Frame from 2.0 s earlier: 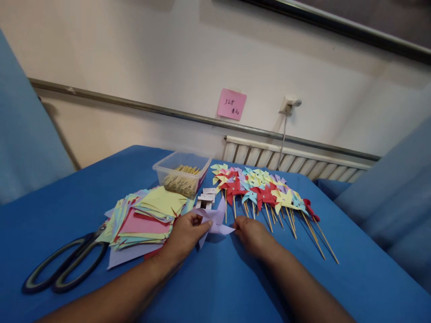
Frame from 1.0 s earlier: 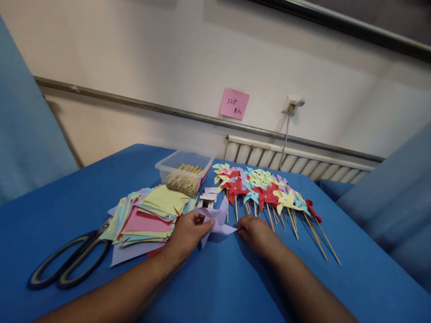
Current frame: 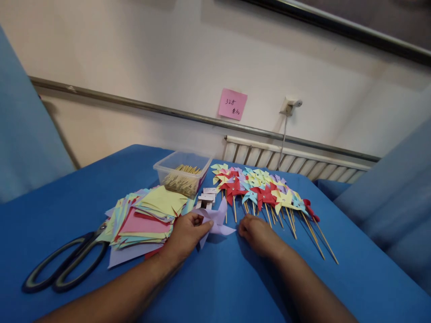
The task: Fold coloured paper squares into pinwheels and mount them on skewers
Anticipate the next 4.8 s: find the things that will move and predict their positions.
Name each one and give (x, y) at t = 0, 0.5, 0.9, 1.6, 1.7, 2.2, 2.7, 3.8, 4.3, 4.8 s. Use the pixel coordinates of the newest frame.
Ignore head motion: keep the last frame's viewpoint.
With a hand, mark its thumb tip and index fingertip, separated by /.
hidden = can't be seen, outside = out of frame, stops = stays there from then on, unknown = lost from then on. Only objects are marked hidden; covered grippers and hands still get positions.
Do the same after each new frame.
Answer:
right hand: (244, 232)/(242, 238) (243, 235)/(239, 240) (242, 232)/(239, 235) (239, 239)/(239, 244) (238, 239)/(238, 241) (241, 233)/(239, 236) (242, 243)/(239, 247) (245, 243)/(240, 241) (243, 239)/(236, 240) (241, 238)/(237, 240)

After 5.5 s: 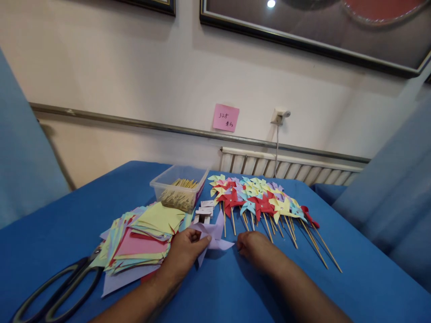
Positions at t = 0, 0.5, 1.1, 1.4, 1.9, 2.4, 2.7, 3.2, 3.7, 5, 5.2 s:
left hand: (214, 236)/(211, 236) (211, 235)/(208, 237) (211, 235)/(208, 237) (211, 235)/(205, 239) (211, 235)/(206, 239) (213, 236)/(209, 240) (215, 238)/(211, 240) (218, 240)/(217, 237) (221, 243)/(220, 241) (220, 246)/(218, 248) (219, 245)/(218, 247)
right hand: (246, 253)/(239, 253) (244, 253)/(238, 253) (245, 253)/(241, 254) (247, 252)/(241, 254) (246, 253)/(241, 253) (241, 239)/(245, 238) (236, 237)/(241, 237) (226, 248)/(225, 247) (225, 248)/(223, 248) (226, 250)/(224, 251) (226, 250)/(223, 251)

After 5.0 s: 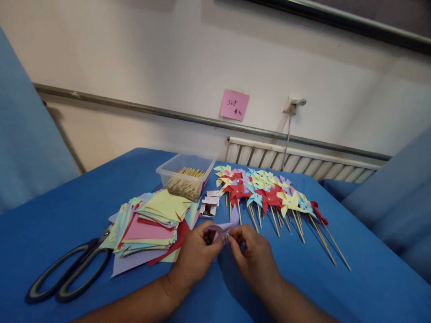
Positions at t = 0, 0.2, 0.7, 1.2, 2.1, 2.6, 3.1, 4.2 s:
right hand: (232, 240)/(230, 240) (232, 240)/(229, 241) (232, 238)/(231, 241) (229, 239)/(236, 213) (229, 240)/(230, 240) (227, 239)/(227, 235) (228, 242)/(229, 240) (229, 236)/(227, 228)

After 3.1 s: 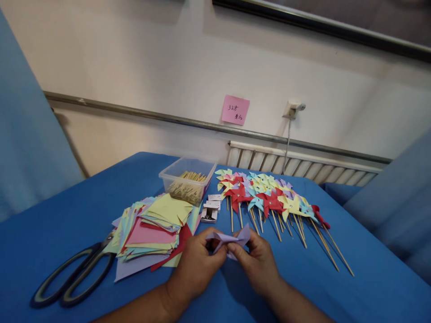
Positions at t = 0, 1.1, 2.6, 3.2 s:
purple paper pinwheel: (230, 240) (229, 238) (226, 239) (219, 236)
left hand: (227, 246)/(228, 246) (232, 241)/(227, 241) (226, 234)/(225, 248) (224, 233)/(226, 230)
right hand: (230, 246)/(231, 245) (231, 240)/(229, 232) (238, 242)/(229, 239) (235, 257)/(220, 248)

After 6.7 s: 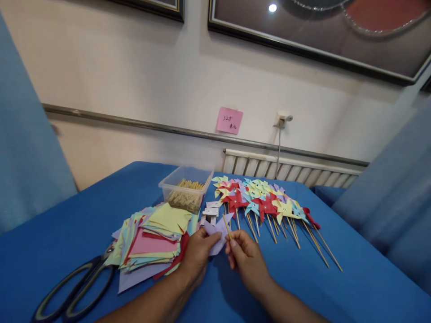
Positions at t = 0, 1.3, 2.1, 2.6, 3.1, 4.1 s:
wooden skewer: (230, 238) (231, 248) stops
right hand: (230, 238)/(227, 244) (228, 242)/(225, 258) (228, 243)/(224, 258) (226, 246)/(224, 260) stops

